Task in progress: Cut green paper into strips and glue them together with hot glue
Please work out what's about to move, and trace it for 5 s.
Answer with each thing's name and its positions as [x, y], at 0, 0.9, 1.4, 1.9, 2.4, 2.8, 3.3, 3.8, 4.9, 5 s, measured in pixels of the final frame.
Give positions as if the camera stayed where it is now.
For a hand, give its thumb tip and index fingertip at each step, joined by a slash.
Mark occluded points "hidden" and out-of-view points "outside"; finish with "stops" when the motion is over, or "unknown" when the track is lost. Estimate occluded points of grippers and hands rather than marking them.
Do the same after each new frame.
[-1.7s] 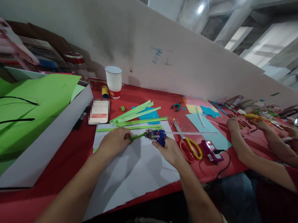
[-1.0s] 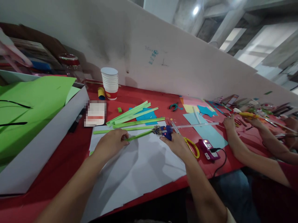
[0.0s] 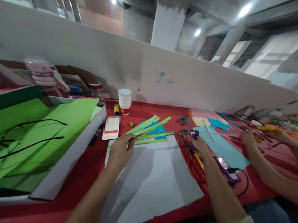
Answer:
folded green paper strip: [148, 131] [158, 135] [154, 134] [159, 134] [154, 135] [148, 140] [142, 143] [137, 136] [140, 142] [141, 144]
left hand: [134, 140]/[137, 140] [141, 145]/[142, 149] [134, 141]/[136, 143] [137, 142]/[141, 144] [131, 137]/[134, 139] [139, 142]/[144, 142] [144, 139]/[142, 144] [134, 134]/[129, 137] [137, 144]/[140, 140] [144, 152]/[148, 143]
right hand: [187, 135]/[188, 139] [161, 132]/[162, 139] [184, 124]/[184, 128] [150, 139]/[151, 143] [177, 126]/[178, 128] [146, 139]/[144, 143] [144, 143]/[145, 147] [167, 130]/[169, 132] [164, 140]/[162, 137] [162, 142]/[161, 140]

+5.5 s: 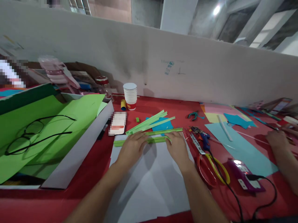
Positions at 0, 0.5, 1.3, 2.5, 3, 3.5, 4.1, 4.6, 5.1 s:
blue hot glue gun: [203, 135] [203, 135] [203, 135] [203, 135] [203, 135] [207, 133] [180, 160] [170, 162] [166, 160]
folded green paper strip: [150, 140] [145, 142] [143, 148] stops
folded green paper strip: [157, 133] [157, 133] [167, 134] [131, 148] [126, 153] [129, 163] [127, 167] [126, 164] [125, 164]
left hand: [144, 142]/[150, 137] [137, 137]/[140, 138] [145, 142]/[149, 143] [144, 144]/[148, 144] [144, 148]/[148, 150] [147, 153]/[149, 154] [146, 153]/[150, 154] [144, 156]/[150, 154] [144, 154]/[149, 154]
right hand: [166, 138]/[162, 135] [158, 142]/[155, 142] [151, 141]/[152, 148] [166, 138]/[165, 137] [199, 132]/[200, 133] [204, 136]/[208, 138] [179, 162]/[178, 165] [172, 165]/[172, 169] [168, 164]/[168, 162]

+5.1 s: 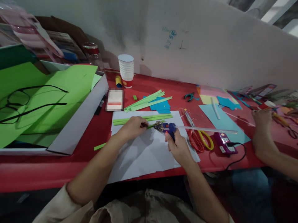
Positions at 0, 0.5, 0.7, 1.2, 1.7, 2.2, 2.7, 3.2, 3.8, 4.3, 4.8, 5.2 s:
blue hot glue gun: [168, 128] [176, 123] [177, 121] [186, 118] [196, 109] stops
folded green paper strip: [127, 136] [129, 135] [128, 135] [129, 135] [132, 127] [133, 123] [123, 111] [134, 97] [144, 98] [164, 109] [166, 107] [165, 112]
left hand: [144, 128]/[149, 128] [144, 128]/[149, 128] [145, 128]/[150, 128] [145, 129]/[149, 129] [146, 122]/[148, 125] [144, 116]/[146, 121] [139, 116]/[143, 117] [140, 112]/[145, 111] [145, 110]/[143, 116] [152, 125]/[152, 119] [147, 119]/[151, 120] [148, 119]/[148, 124]
right hand: [167, 134]/[166, 133] [174, 128]/[174, 128] [175, 127]/[176, 127] [183, 123]/[183, 124] [193, 111]/[193, 114] [150, 114]/[151, 118] [158, 114]/[157, 111] [157, 116]/[154, 118] [149, 120]/[148, 126] [153, 116]/[155, 124] [153, 115]/[155, 120] [159, 112]/[159, 115]

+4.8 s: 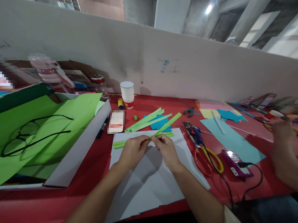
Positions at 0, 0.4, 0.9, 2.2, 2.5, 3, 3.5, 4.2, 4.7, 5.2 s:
blue hot glue gun: [195, 130] [195, 130] [195, 130] [195, 130] [195, 131] [200, 124] [185, 153] [173, 149] [179, 144] [188, 138]
folded green paper strip: [164, 128] [164, 132] [160, 136] [142, 143] [148, 149] stops
left hand: [147, 141]/[151, 142] [147, 141]/[147, 146] [147, 144]/[147, 147] [143, 142]/[145, 146] [150, 149]/[151, 152] [148, 152]/[150, 148] [145, 149]/[147, 149] stops
right hand: [152, 137]/[154, 141] [158, 134]/[158, 136] [161, 133]/[160, 133] [187, 124]/[186, 127] [193, 136]/[197, 136] [194, 137]/[195, 133] [181, 156]/[179, 162] [170, 154]/[169, 154] [176, 149]/[175, 149] [186, 142]/[185, 141]

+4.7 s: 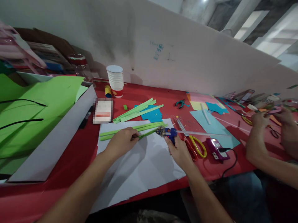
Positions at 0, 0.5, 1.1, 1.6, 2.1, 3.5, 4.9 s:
blue hot glue gun: [169, 133] [179, 127] [174, 129] [188, 120] stops
folded green paper strip: [139, 137] [140, 137] [141, 137] [140, 131] [148, 118] [136, 128] [153, 115]
left hand: [136, 138]/[139, 138] [137, 138]/[139, 138] [136, 138]/[139, 138] [134, 133]/[136, 136] [132, 124]/[136, 128] [134, 127]/[135, 131] [126, 119]/[123, 110]
right hand: [166, 137]/[166, 138] [176, 131]/[176, 131] [171, 133]/[171, 133] [187, 119]/[189, 125] [138, 123]/[138, 124] [150, 119]/[150, 122] [166, 113]/[164, 114]

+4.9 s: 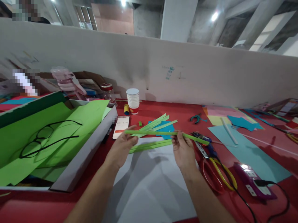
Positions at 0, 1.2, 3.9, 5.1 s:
folded green paper strip: [165, 133] [151, 151] [152, 146] [138, 152]
light green paper strip: [157, 128] [157, 128] [157, 128] [157, 144]
left hand: [140, 137]/[138, 128] [155, 151]/[151, 159] [144, 141]/[148, 137] [157, 148]/[160, 149]
right hand: [179, 132]/[177, 132] [164, 139]/[166, 146] [149, 161]/[145, 157] [159, 143]/[159, 147]

